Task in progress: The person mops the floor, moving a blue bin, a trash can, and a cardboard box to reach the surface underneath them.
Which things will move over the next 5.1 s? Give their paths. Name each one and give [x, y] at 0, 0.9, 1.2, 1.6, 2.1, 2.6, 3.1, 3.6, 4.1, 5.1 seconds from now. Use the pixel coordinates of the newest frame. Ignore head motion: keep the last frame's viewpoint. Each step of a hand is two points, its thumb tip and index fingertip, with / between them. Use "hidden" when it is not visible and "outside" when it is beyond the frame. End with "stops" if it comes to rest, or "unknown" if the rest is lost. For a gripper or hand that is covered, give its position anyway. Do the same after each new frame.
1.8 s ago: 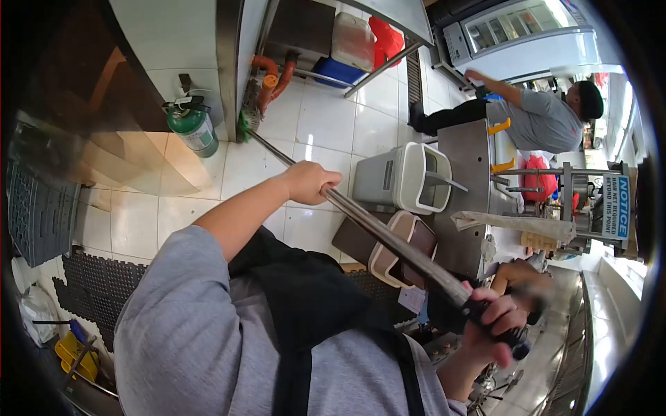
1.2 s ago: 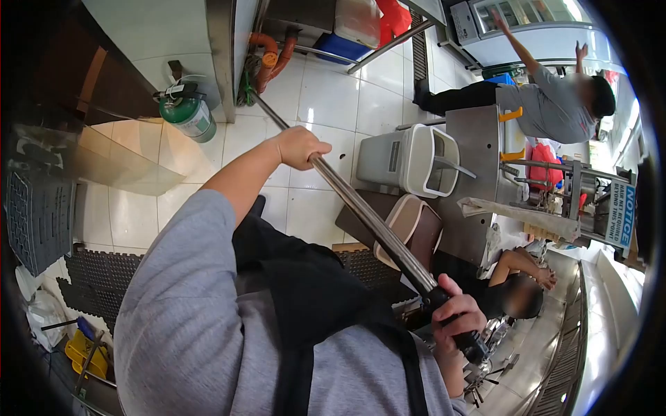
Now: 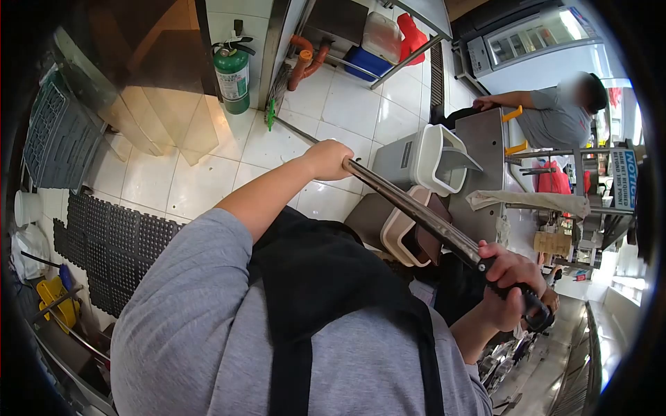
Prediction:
string mop with metal handle: [364, 175] [294, 199] [266, 199] [352, 203] [422, 224] [384, 277] [197, 243] [186, 237] [312, 316] [156, 350]
left hand: [349, 173]/[337, 166] [264, 197]/[260, 190] [231, 187]/[224, 184] [319, 190]/[313, 187] [392, 192]/[394, 184] [360, 259]/[362, 247] [209, 221]/[205, 207] [167, 213]/[160, 204] [300, 275]/[302, 266] [176, 315]/[184, 296]
right hand: [516, 294]/[502, 278] [445, 262]/[432, 262] [406, 254]/[399, 254] [506, 308]/[498, 311] [463, 312]/[480, 316] outside outside [291, 316]/[300, 314] outside unknown

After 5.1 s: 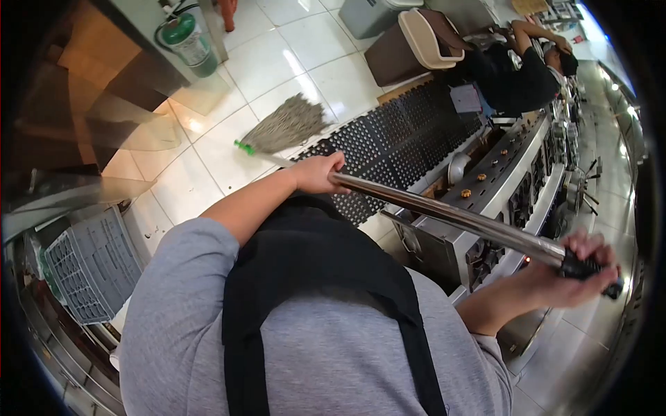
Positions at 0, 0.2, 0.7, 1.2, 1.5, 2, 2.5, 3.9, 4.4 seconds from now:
string mop with metal handle: [385, 192] [324, 204] [300, 189] [440, 115] [434, 106] [229, 93] [150, 148] [301, 123] [117, 180]
left hand: [344, 193]/[335, 169] [282, 211]/[269, 196] [261, 209]/[251, 208] [429, 132]/[419, 121] [426, 128]/[416, 121] [229, 113]/[222, 108] [146, 170]/[138, 167] [303, 120]/[296, 109] [136, 180]/[132, 177]
right hand: [612, 276]/[604, 256] [540, 183]/[540, 187] [437, 145]/[437, 148] [629, 168]/[624, 161] [625, 152]/[619, 154] [423, 27]/[446, 33] [143, 114]/[145, 110] [412, 328]/[415, 287] [83, 195]/[85, 191]

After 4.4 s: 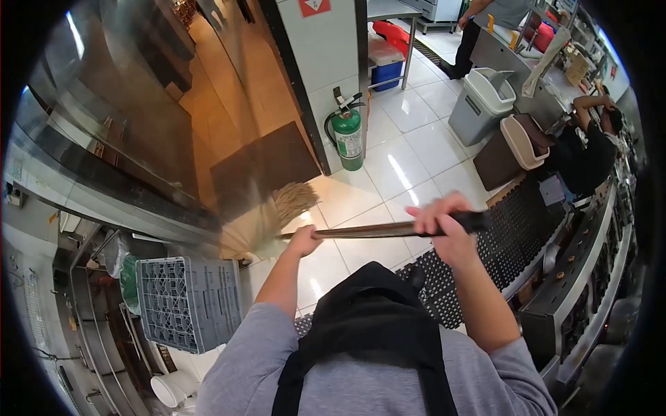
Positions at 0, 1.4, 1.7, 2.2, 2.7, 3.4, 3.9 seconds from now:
string mop with metal handle: [349, 232] [453, 249] [364, 265] [331, 302] [495, 249] [528, 234] [454, 286]
left hand: [322, 241]/[315, 238] [450, 247]/[444, 244] [368, 263]/[362, 260] [303, 303]/[299, 302] [483, 257]/[480, 251] [522, 246]/[520, 235] [454, 294]/[438, 293]
right hand: [435, 221]/[438, 219] [601, 322]/[599, 299] [541, 298]/[534, 278] [394, 304]/[396, 301] [635, 250]/[632, 252] [609, 286]/[615, 264] [608, 241]/[603, 246]

